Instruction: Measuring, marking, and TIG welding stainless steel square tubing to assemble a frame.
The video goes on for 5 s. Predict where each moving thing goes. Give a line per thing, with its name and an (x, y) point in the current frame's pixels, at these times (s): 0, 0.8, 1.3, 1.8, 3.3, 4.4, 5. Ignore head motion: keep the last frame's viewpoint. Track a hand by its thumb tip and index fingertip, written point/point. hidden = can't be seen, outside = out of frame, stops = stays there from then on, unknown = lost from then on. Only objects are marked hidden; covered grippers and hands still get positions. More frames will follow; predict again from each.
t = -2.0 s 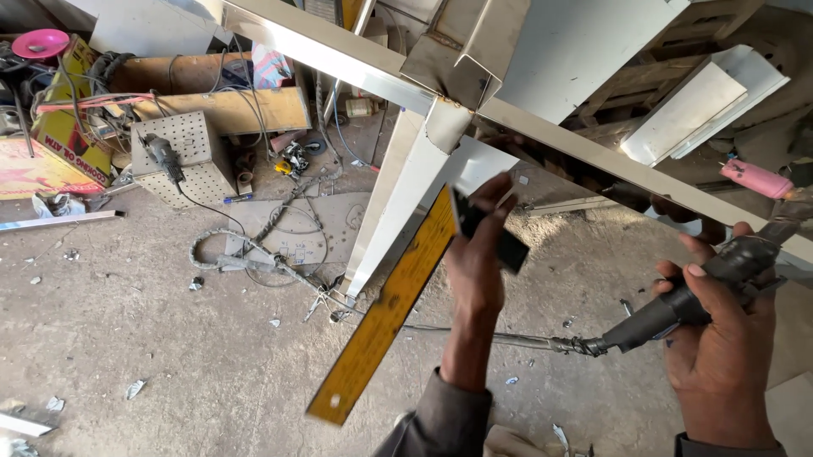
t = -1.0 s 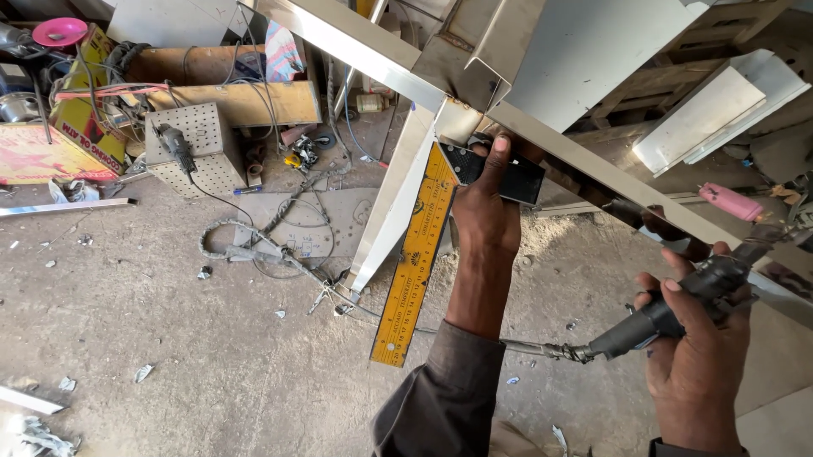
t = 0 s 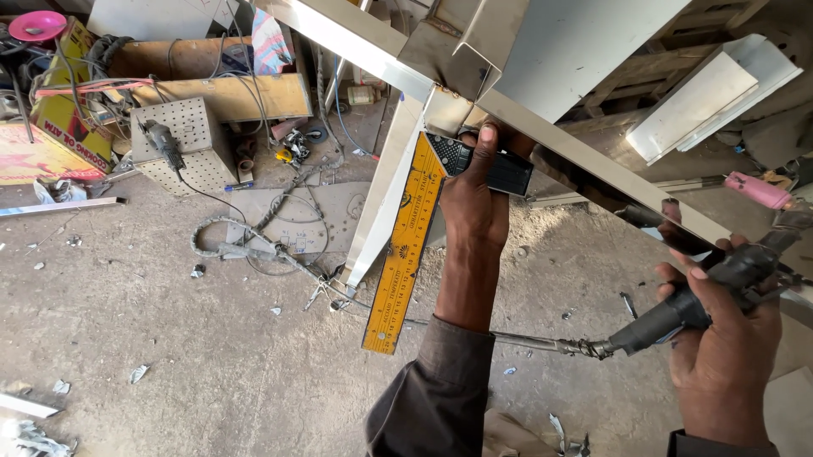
yellow try square with black handle: (412, 226) (532, 206) (516, 201) (524, 186) (534, 189) (534, 184) (536, 181)
left hand: (490, 132)/(470, 125) (453, 224)/(436, 207) (449, 194)/(429, 167) (458, 180)/(438, 154) (467, 171)/(447, 150) stops
right hand: (691, 268)/(733, 242) (685, 267)/(728, 238) (685, 271)/(723, 240) (683, 273)/(723, 241) (680, 282)/(724, 245) (687, 280)/(735, 244) (682, 284)/(742, 248)

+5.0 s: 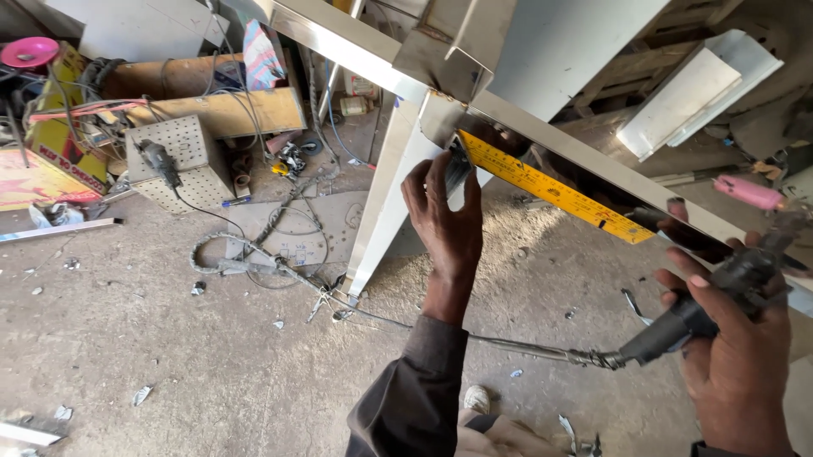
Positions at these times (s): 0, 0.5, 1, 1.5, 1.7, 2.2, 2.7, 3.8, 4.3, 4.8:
black TIG torch with pink nozzle: (724, 289) (737, 315) (741, 317) (758, 366) (757, 280) (646, 180) (654, 176) (632, 158) (628, 155) (618, 158)
left hand: (468, 173)/(446, 152) (468, 173)/(446, 151) (468, 173)/(445, 152) (469, 175)/(447, 154) (468, 175)/(445, 153) (467, 174)/(445, 153) (467, 171)/(446, 153) (467, 175)/(418, 145) stops
right hand: (688, 278)/(744, 240) (719, 287)/(763, 259) (749, 299)/(772, 262) outside/(744, 278) (782, 225)/(731, 219) (653, 163)/(656, 138) (609, 187)/(658, 157) (597, 178)/(647, 154) (594, 177)/(644, 154) (585, 182)/(638, 159)

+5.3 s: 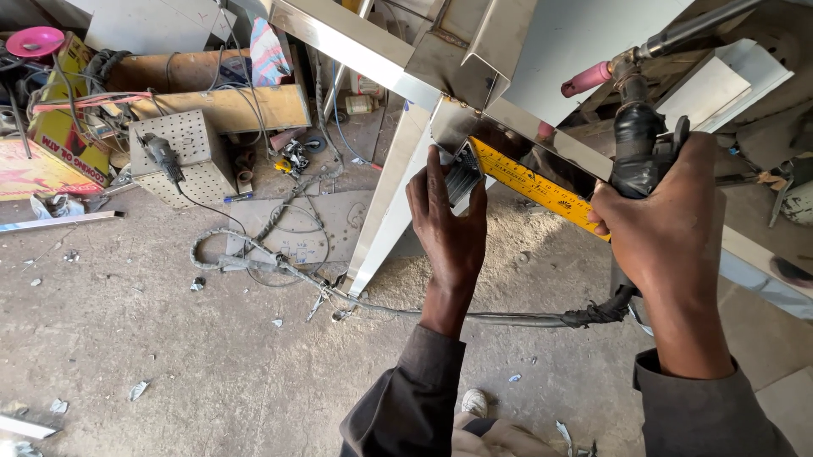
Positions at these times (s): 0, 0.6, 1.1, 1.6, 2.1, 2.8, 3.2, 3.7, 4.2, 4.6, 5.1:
yellow try square with black handle: (536, 189) (535, 191) (535, 190) (535, 190) (539, 190) (555, 197) stops
black TIG torch with pink nozzle: (636, 165) (633, 166) (638, 168) (635, 164) (652, 169) (761, 276) (738, 294) (757, 298) (770, 298) (761, 301) (751, 300)
right hand: (603, 191)/(655, 167) (600, 198)/(652, 168) (602, 197)/(656, 168) (599, 191)/(653, 167) (612, 187)/(662, 165) (710, 261)/(758, 248) (694, 277)/(742, 258) (712, 277)/(761, 264) (727, 280)/(799, 260) (717, 282)/(768, 269) (707, 282)/(763, 264)

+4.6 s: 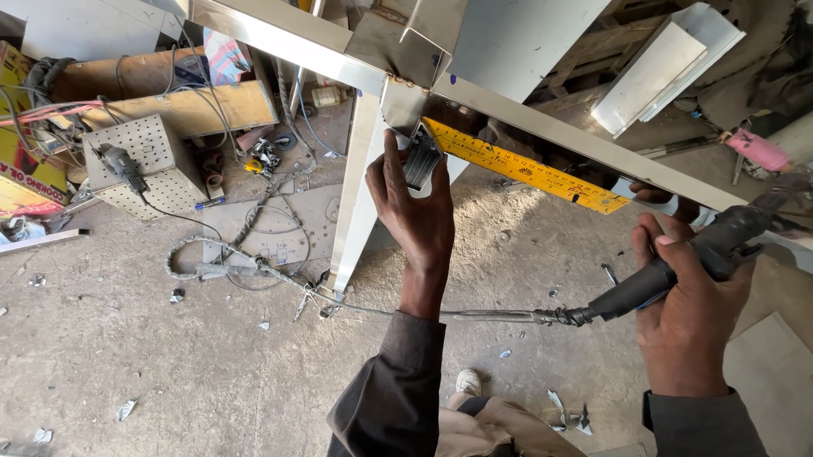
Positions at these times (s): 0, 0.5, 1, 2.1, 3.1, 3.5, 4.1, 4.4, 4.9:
black TIG torch with pink nozzle: (705, 251) (696, 251) (694, 256) (753, 261) (723, 256) (715, 257) (714, 257) (713, 260) (731, 295)
right hand: (664, 237)/(711, 220) (656, 238)/(706, 216) (658, 242)/(714, 223) (732, 241)/(789, 228) (683, 240)/(724, 216) (678, 239)/(725, 211) (674, 242)/(718, 211) (666, 245)/(718, 214) (717, 263)/(710, 259)

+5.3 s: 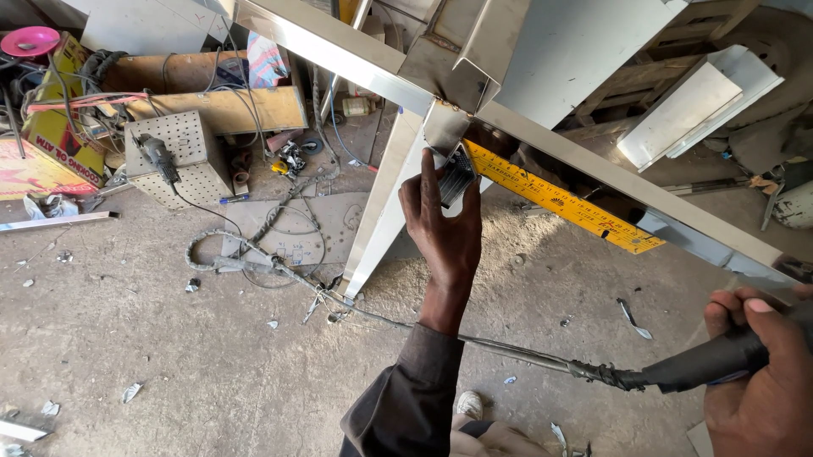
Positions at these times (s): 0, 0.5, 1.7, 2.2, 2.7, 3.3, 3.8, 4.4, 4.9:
yellow try square with black handle: (545, 194) (548, 193) (543, 191) (486, 161) (471, 151) (471, 152) (476, 152) (493, 166) (530, 191)
black TIG torch with pink nozzle: (762, 345) (757, 343) (717, 225) (516, 162) (485, 136) (482, 134) (487, 132) (507, 150) (598, 184)
right hand: (758, 305)/(793, 288) (746, 301)/(782, 290) (671, 260)/(664, 191) (501, 187)/(587, 57) (469, 122)/(532, 37) (463, 120)/(522, 38) (471, 120)/(523, 36) (487, 146)/(549, 40) (575, 198)/(626, 92)

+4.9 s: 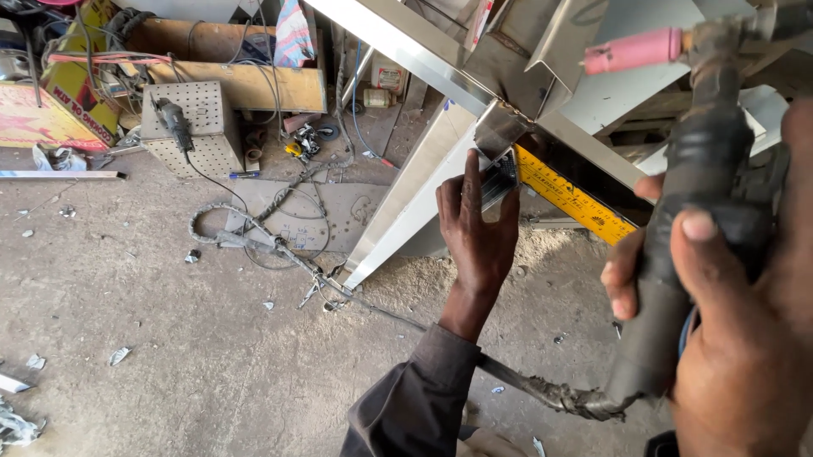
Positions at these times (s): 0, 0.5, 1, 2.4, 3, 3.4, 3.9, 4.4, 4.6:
yellow try square with black handle: (574, 203) (585, 204) (539, 173) (402, 152) (380, 145) (369, 146) (349, 146) (342, 143) (340, 141)
black TIG torch with pink nozzle: (696, 203) (719, 235) (620, 146) (629, 133) (625, 265) (593, 284) (560, 289) (557, 306) (550, 305)
left hand: (510, 189)/(469, 155) (514, 187)/(471, 157) (515, 192)/(480, 153) (429, 68)/(495, 55) (416, 50)/(475, 63) (396, 78)/(471, 63) (406, 51)/(466, 63) (391, 66)/(463, 65) (394, 68)/(463, 65)
right hand: (677, 214)/(738, 110) (667, 229)/(725, 232) (584, 149)/(613, 123) (596, 140)/(600, 130) (603, 246)/(616, 245) (572, 265)/(582, 269) (549, 280)/(654, 285) (565, 307)/(641, 302) (550, 297)/(645, 316)

